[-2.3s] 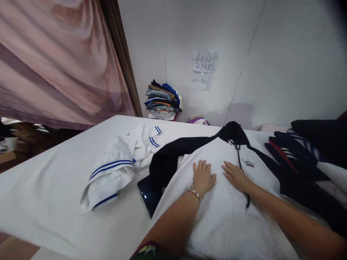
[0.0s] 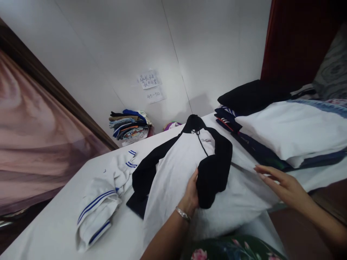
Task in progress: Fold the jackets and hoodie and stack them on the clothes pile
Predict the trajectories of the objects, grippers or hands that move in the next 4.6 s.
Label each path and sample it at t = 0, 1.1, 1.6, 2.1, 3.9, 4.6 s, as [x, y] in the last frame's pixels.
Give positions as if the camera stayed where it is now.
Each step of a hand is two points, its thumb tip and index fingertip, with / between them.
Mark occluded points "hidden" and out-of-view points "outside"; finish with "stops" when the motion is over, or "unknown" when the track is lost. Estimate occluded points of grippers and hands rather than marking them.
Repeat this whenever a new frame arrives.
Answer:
white hoodie with black sleeves: [192, 177] [191, 183] [186, 186] [184, 180] [192, 178] [188, 187]
left hand: [199, 168]/[212, 174] [144, 109]/[151, 108] [143, 112]/[148, 111] unknown
right hand: [260, 178]/[254, 171] [229, 191]/[219, 176] [221, 196]/[223, 198] [202, 224]/[193, 217] [209, 142]/[210, 136] [231, 214]/[220, 203]

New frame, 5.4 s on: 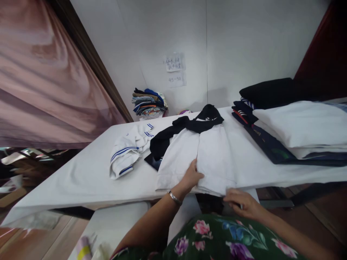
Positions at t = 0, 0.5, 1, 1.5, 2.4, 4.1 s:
left hand: [203, 176]/[201, 159] [203, 144]/[195, 142] [206, 128]/[207, 130] [211, 133]/[210, 134] [210, 150]/[209, 150] [204, 121]/[208, 122]
right hand: [230, 202]/[222, 203] [227, 141]/[225, 141] [220, 128]/[222, 128] [220, 124]/[222, 126] [222, 132]/[225, 129] unknown

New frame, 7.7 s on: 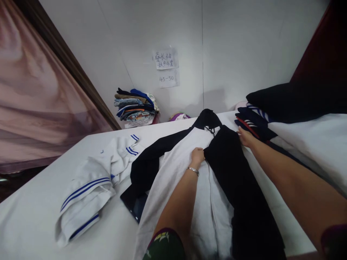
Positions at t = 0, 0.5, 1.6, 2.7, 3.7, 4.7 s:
white hoodie with black sleeves: [205, 181] [205, 183] [201, 192] [201, 180] [203, 185] [201, 189]
left hand: [204, 152]/[204, 150] [202, 151]/[202, 149] [213, 171]/[208, 164] [227, 188]/[219, 187] [209, 170]/[210, 163] [210, 171]/[209, 162]

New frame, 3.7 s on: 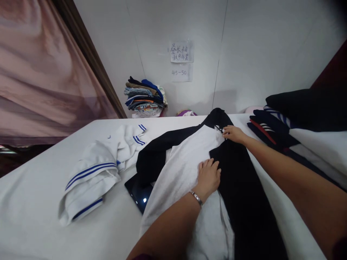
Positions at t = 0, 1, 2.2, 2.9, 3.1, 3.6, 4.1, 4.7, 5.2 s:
white hoodie with black sleeves: [209, 184] [208, 187] [205, 182] [207, 184] [204, 187] [206, 179] [207, 172] [209, 173] [212, 180]
left hand: [219, 169]/[220, 162] [220, 170]/[219, 161] [217, 170]/[216, 172] [217, 169]/[216, 172] [216, 166]/[215, 170] [230, 139]/[223, 137] [221, 129]/[217, 134] [229, 129]/[224, 128] [239, 140]/[238, 141]

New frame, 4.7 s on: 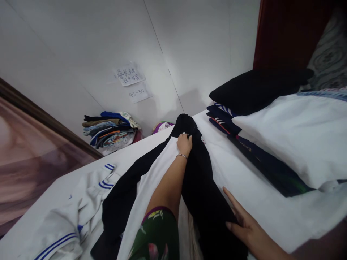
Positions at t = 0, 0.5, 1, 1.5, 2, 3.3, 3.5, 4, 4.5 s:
white hoodie with black sleeves: [179, 195] [181, 203] [180, 214] [175, 224] [177, 217] [182, 205] [184, 198] [182, 207] [182, 218]
left hand: [191, 137]/[188, 136] [199, 145]/[201, 146] [202, 205]/[203, 201] [217, 247]/[220, 240] [223, 255]/[225, 247] [120, 210]/[113, 206] [116, 216]/[110, 215] [94, 183]/[105, 178] [175, 234]/[185, 228]
right hand: [227, 227]/[224, 189] [228, 225]/[225, 188] [241, 257]/[238, 201] outside/[243, 222] [199, 188]/[197, 169] unknown

